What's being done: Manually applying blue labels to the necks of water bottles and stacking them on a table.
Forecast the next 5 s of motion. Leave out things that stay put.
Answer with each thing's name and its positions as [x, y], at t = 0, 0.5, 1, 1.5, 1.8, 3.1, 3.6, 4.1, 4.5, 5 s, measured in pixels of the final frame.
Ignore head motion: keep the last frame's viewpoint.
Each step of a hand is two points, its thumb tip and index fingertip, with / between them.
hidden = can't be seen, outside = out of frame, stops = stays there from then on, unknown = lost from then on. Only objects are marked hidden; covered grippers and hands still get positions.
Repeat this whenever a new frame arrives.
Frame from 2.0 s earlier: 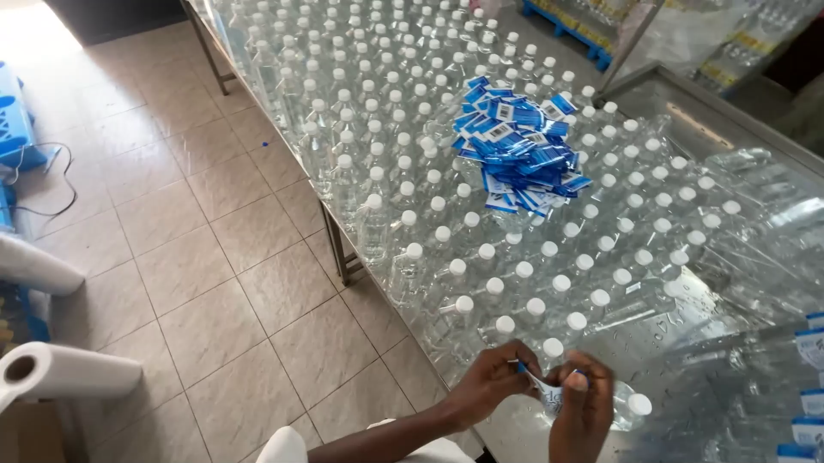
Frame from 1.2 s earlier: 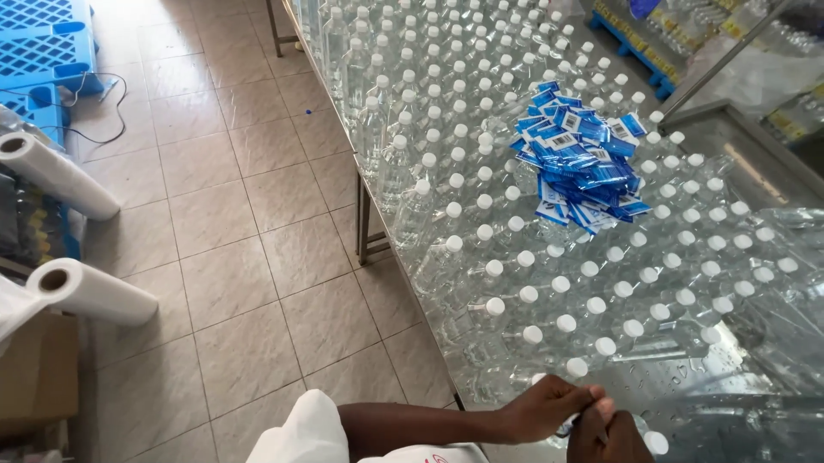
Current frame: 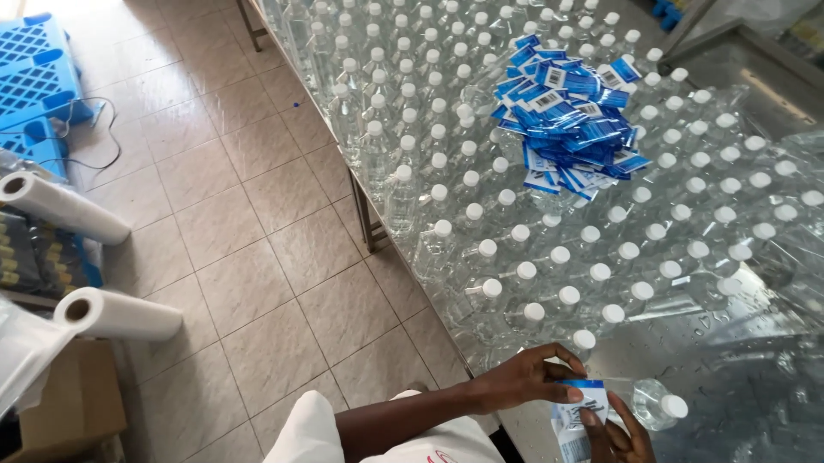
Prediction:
blue and white label sleeve: [581, 412] [591, 405] [582, 418] [581, 416] [590, 406] [645, 434] [671, 385] [671, 395] [659, 398] [660, 403]
clear water bottle with white cap: [644, 400] [644, 400] [644, 400] [644, 400] [644, 400] [644, 400] [644, 400] [658, 412] [646, 413] [656, 405]
left hand: [574, 393]/[580, 375] [604, 398]/[606, 381] [565, 378]/[584, 386] [592, 417]/[610, 408] [611, 401]/[614, 394] [591, 391]/[618, 376] [643, 396]/[652, 377] [664, 402]/[676, 378] [633, 400]/[655, 376] [635, 399]/[655, 389]
right hand: [582, 409]/[606, 397] [616, 417]/[608, 411] [570, 424]/[588, 436] [582, 416]/[587, 412] [598, 418]/[608, 411] [642, 462]/[643, 441] [640, 401]/[652, 405] [650, 422]/[665, 410] [672, 423]/[687, 417] [668, 418]/[674, 398]

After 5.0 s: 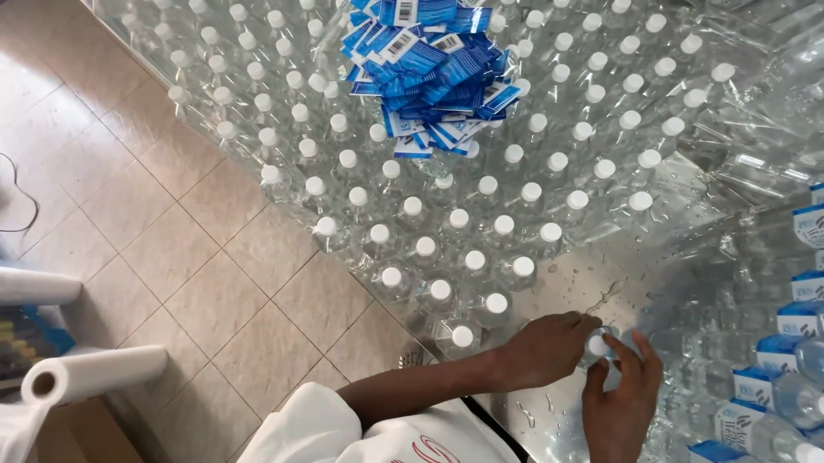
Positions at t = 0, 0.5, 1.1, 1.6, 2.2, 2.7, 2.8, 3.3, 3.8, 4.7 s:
blue and white label sleeve: [596, 347] [589, 347] [586, 343] [585, 344] [586, 336] [586, 337] [584, 334] stops
left hand: [572, 350]/[591, 333] [559, 341]/[589, 324] [562, 348]/[591, 313] [567, 349]/[585, 312] [571, 340]/[587, 311] [570, 343]/[577, 312] [567, 341]/[576, 312] [571, 334]/[577, 312] stops
right hand: [606, 360]/[608, 340] [603, 362]/[602, 333] [596, 364]/[604, 334] [591, 367]/[602, 337] [601, 360]/[629, 338] [605, 360]/[624, 341] [607, 360]/[623, 340] [608, 356]/[607, 337] [613, 356]/[616, 338] [611, 352]/[617, 333]

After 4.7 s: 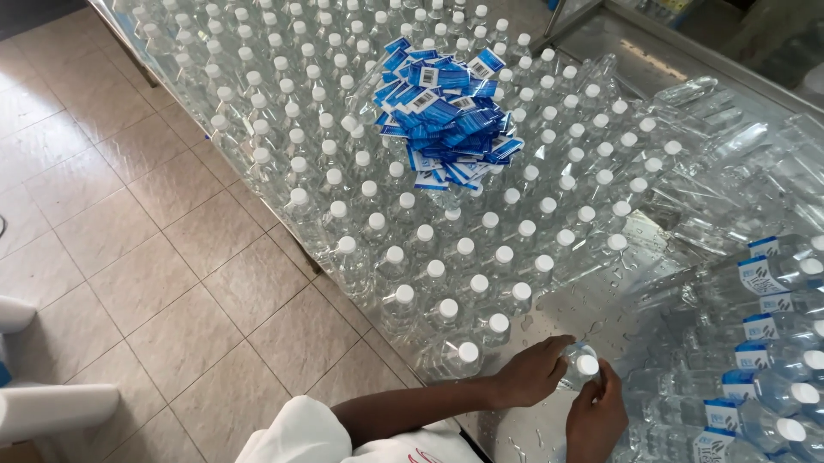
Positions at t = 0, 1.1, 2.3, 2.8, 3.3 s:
blue and white label sleeve: [574, 356] [570, 361] [563, 376] [570, 368] [563, 374]
clear water bottle with white cap: [575, 365] [573, 371] [568, 382] stops
left hand: [564, 358]/[574, 338] [551, 358]/[568, 341] [566, 398]/[570, 350] stops
right hand: [599, 380]/[603, 362] [592, 386]/[599, 370] [597, 405]/[607, 384] [599, 395]/[597, 375] [591, 400]/[592, 377]

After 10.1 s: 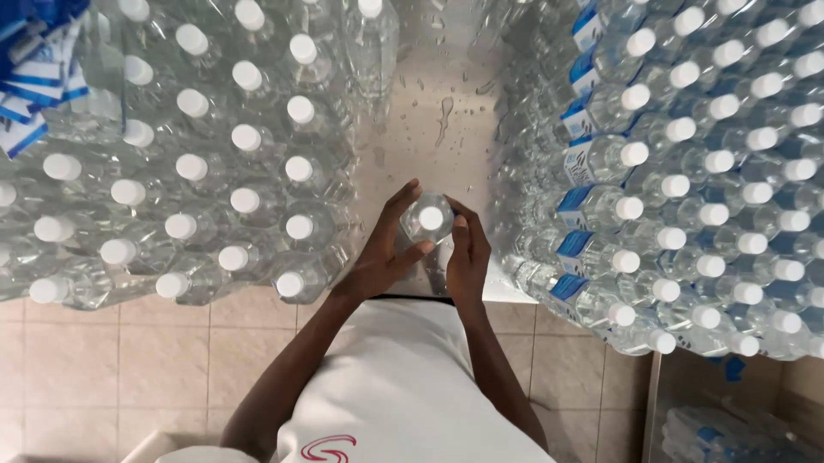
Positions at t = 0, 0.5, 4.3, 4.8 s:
right hand: [465, 222]/[451, 201] [435, 244]/[450, 202] unknown

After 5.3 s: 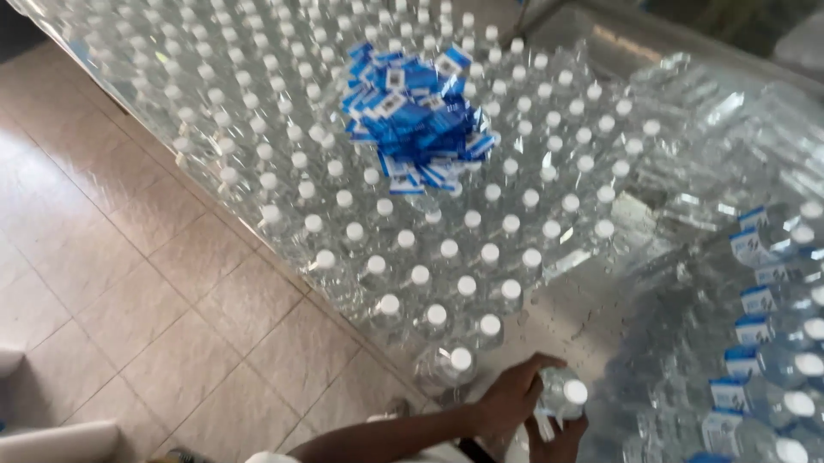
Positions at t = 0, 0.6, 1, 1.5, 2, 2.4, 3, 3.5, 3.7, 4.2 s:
blue and white label sleeve: [551, 404] [545, 397] [547, 401] [535, 408] [530, 414] [528, 410] stops
clear water bottle with white cap: [558, 395] [546, 396] [548, 397] [540, 400] stops
left hand: [540, 378]/[563, 363] [527, 374]/[555, 358] [530, 397]/[554, 362] [517, 406]/[526, 366] [519, 400]/[519, 394] [511, 391]/[512, 394] [513, 384]/[517, 382] [505, 389]/[511, 386] [505, 383]/[513, 379] [510, 400]/[513, 387]
right hand: [528, 412]/[585, 398] [520, 416]/[578, 392] [523, 413]/[576, 389] [523, 414]/[574, 389] [509, 405]/[568, 403] [510, 401]/[579, 403] [506, 396]/[574, 398] [508, 397]/[573, 401] [506, 398]/[563, 402] [513, 404]/[556, 401]

